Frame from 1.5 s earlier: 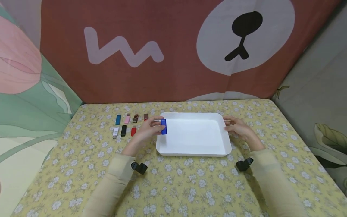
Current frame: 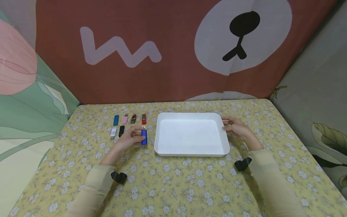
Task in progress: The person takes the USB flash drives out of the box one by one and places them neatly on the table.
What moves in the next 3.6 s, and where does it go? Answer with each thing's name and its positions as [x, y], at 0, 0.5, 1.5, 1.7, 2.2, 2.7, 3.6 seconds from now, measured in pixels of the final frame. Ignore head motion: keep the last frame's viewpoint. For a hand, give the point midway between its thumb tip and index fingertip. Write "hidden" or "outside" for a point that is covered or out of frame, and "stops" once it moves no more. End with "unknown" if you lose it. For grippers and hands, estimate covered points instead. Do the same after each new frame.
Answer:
blue USB flash drive: [144, 137] [143, 140] [142, 145] [142, 145] [143, 147] [142, 147] hidden
left hand: [146, 132] [145, 135] [145, 141] [145, 141] [145, 143] [145, 144] unknown

